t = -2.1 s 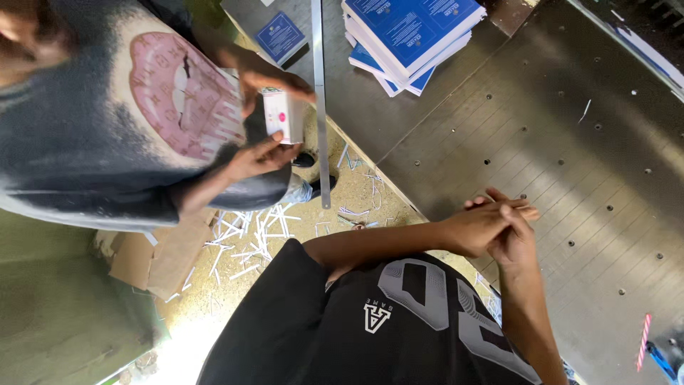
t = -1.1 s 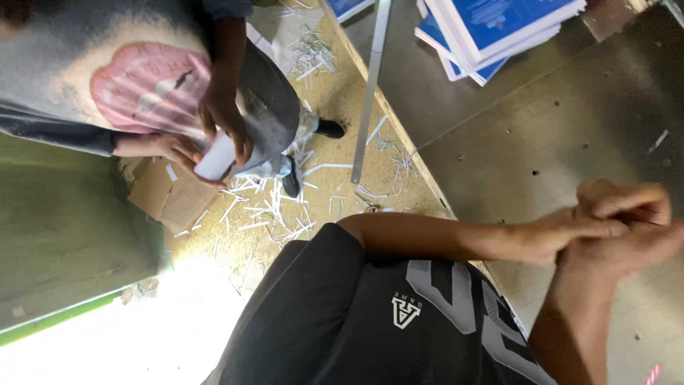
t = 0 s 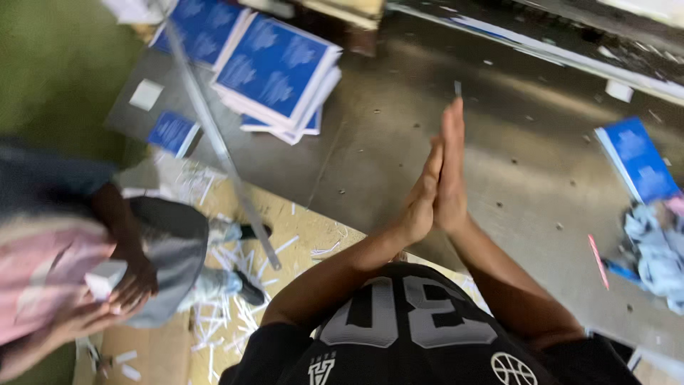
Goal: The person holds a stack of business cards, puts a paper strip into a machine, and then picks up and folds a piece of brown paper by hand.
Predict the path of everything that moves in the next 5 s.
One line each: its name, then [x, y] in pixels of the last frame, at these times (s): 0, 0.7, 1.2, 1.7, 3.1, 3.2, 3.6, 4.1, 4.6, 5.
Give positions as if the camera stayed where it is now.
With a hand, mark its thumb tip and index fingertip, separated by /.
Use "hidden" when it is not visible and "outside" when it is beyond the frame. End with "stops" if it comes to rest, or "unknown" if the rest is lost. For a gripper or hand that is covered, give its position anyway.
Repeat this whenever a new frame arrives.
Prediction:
left hand: [432, 186]/[443, 138] [470, 210]/[474, 165] [381, 193]/[387, 208] [376, 212]/[372, 201] [423, 315]/[406, 311] [443, 332]/[425, 324] [483, 378]/[470, 363] outside/[455, 377] [474, 383]/[459, 372] [476, 377]/[460, 367]
right hand: [445, 172]/[449, 114] [411, 179]/[403, 173] [433, 222]/[428, 259] [379, 231]/[387, 209] [419, 342]/[427, 341] [434, 358]/[441, 361] outside outside outside outside

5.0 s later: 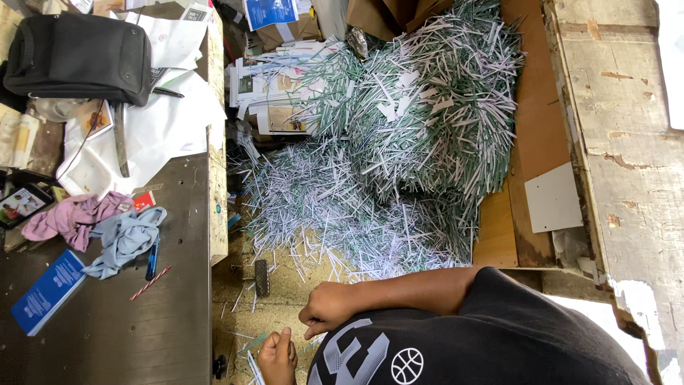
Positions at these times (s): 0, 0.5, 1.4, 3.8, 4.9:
left hand: [288, 334]/[282, 359] [288, 329]/[283, 354] [308, 351]/[300, 379] [586, 215]/[560, 230] unknown
right hand: [308, 343]/[320, 327] [308, 340]/[319, 323] [334, 373]/[347, 355] outside outside

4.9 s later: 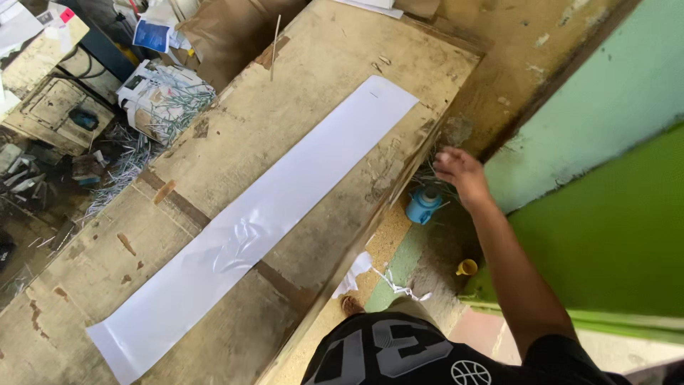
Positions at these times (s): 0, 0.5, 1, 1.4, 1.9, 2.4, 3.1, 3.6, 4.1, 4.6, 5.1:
brown cardboard piece: hidden [423, 10] [431, 16] [482, 35] [343, 145] outside outside outside outside outside outside
right hand: [445, 159]/[446, 154] [454, 2]/[454, 15] [452, 20]/[454, 20] [543, 32]/[541, 35] [391, 107]/[388, 109] [251, 321]/[255, 327] outside outside outside outside outside

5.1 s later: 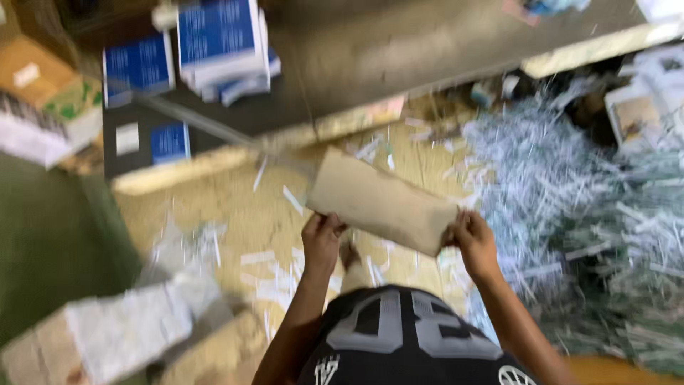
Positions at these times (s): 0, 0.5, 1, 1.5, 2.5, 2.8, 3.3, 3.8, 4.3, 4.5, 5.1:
brown cardboard piece: [383, 202] [401, 107] outside outside [411, 25] [411, 28] [411, 31] [412, 26] [419, 31] [436, 17] outside
blue utility knife: hidden [533, 20] [533, 20] [533, 20] [533, 20] [527, 23] [525, 16] [516, 14] [528, 5] stops
left hand: [336, 217]/[335, 210] [367, 94]/[364, 93] [406, 61]/[391, 48] [398, 59]/[394, 41] [404, 39]/[393, 20] [407, 42]/[394, 25] [407, 48]/[393, 31] [413, 37]/[378, 18] [410, 46]/[377, 25] [405, 23]/[392, 10] outside
right hand: [457, 229]/[454, 227] [447, 152]/[441, 146] [423, 21]/[421, 21] outside [518, 32]/[513, 26] [534, 33]/[527, 32] [524, 38]/[528, 32] [514, 38]/[512, 29] [450, 35]/[457, 42] [480, 21]/[482, 14] outside

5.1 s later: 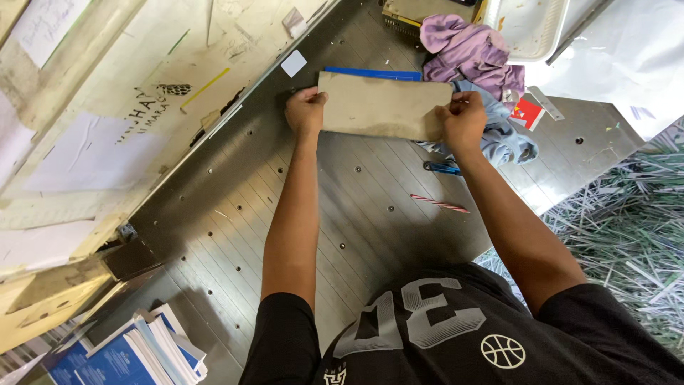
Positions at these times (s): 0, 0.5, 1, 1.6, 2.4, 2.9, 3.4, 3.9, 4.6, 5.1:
brown cardboard piece: [385, 107] [388, 106] [388, 106] [389, 105] [390, 105] [392, 117] [432, 114] [440, 121] stops
left hand: [331, 93]/[322, 88] [334, 94]/[324, 88] [336, 93]/[325, 87] [335, 92]/[325, 86] [337, 93]/[326, 86] [335, 112]/[324, 99] [383, 133]/[363, 93] [387, 134]/[373, 100] [377, 157]/[374, 100] [377, 153]/[375, 99]
right hand: [436, 108]/[453, 98] [442, 107]/[456, 94] [444, 107]/[456, 91] [443, 106]/[456, 92] [443, 106]/[457, 90] [451, 117]/[465, 103] [480, 124]/[511, 104] [485, 129]/[515, 109] stops

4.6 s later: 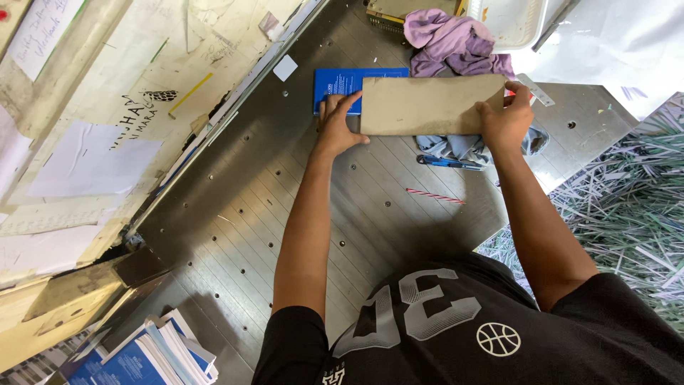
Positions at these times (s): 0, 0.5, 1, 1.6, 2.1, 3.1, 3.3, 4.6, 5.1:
brown cardboard piece: [432, 106] [432, 104] [433, 105] [434, 97] [424, 101] [426, 106] [426, 106] [364, 151] [302, 233]
red and white striped pencil: [435, 196] [435, 196] [435, 196] [435, 196] [466, 86] [438, 63] [439, 63] hidden hidden
left hand: [371, 148]/[364, 92] [371, 145]/[365, 91] [378, 124]/[366, 91] [381, 106]/[365, 86] [378, 106]/[362, 84] [383, 115]/[364, 88] [384, 115]/[364, 88] [347, 165]/[322, 158] [285, 231]/[279, 224]
right hand: [481, 107]/[509, 86] [479, 109]/[507, 89] [481, 107]/[507, 86] [454, 181]/[454, 178] [433, 91]/[430, 104] [409, 72]/[408, 79] [408, 72]/[409, 77] [400, 194]/[409, 131] [386, 239]/[375, 192]

